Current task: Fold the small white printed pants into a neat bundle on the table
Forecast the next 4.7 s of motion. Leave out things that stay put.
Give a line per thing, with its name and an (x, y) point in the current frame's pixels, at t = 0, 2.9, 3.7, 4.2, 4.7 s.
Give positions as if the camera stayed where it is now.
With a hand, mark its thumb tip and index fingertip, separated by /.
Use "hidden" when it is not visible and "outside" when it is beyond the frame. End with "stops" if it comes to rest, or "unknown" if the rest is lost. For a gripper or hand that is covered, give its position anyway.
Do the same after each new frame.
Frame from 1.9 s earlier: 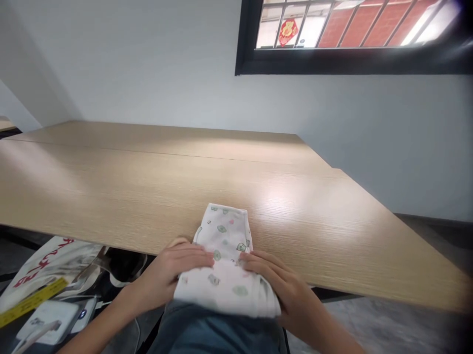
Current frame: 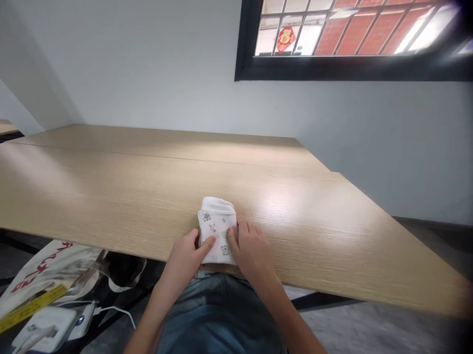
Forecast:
small white printed pants: (217, 230) hidden (226, 193) (230, 197) (222, 207)
left hand: (214, 235)/(206, 246) (301, 124)/(283, 155) (197, 142)/(188, 148) (215, 175)/(208, 169) (215, 214)/(217, 201)

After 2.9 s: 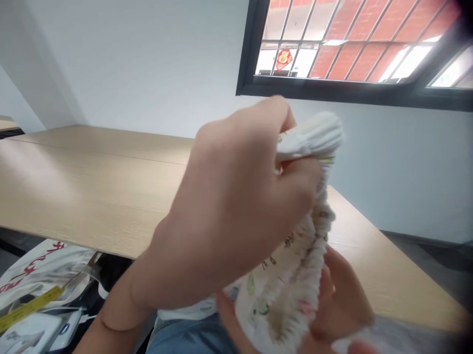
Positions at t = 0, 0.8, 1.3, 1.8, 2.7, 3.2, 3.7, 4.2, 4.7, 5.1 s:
small white printed pants: (296, 261) (224, 200) (227, 204) (219, 213) (228, 213) (228, 209) (216, 212) (199, 226) (228, 236) (227, 229)
left hand: (291, 148)/(275, 173) (199, 151)/(190, 155) (213, 182)/(207, 176) (213, 220)/(214, 207) (267, 224)/(264, 214) (312, 307)/(302, 294) (245, 250)/(240, 255) (174, 259)/(186, 250) (237, 214)/(234, 214) (235, 314)/(245, 268)

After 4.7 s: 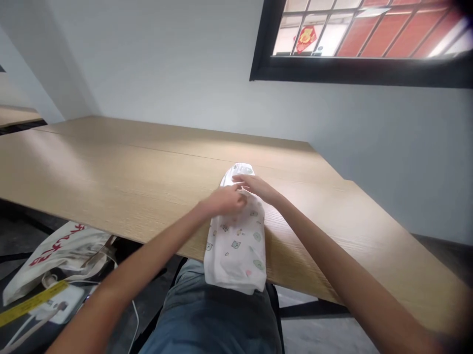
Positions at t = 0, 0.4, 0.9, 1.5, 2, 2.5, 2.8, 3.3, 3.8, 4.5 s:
small white printed pants: (236, 228) (236, 221) (236, 218) (237, 249) (235, 221) (234, 223) (235, 224) (235, 245) (243, 234) (247, 234)
left hand: (247, 207)/(243, 207) (242, 305)/(254, 261) (223, 268)/(233, 266) (232, 220)/(236, 217) (232, 189)/(233, 180) (251, 196)/(254, 189) (254, 192)/(252, 182) (207, 288)/(224, 245) (227, 217)/(219, 226) (207, 214)/(208, 207)
right hand: (238, 177)/(232, 183) (229, 178)/(230, 171) (240, 301)/(233, 251) (254, 232)/(246, 218) (245, 199)/(242, 192) (234, 271)/(225, 238) (236, 270)/(228, 243) (258, 300)/(247, 241) (262, 230)/(267, 243) (304, 262)/(295, 257)

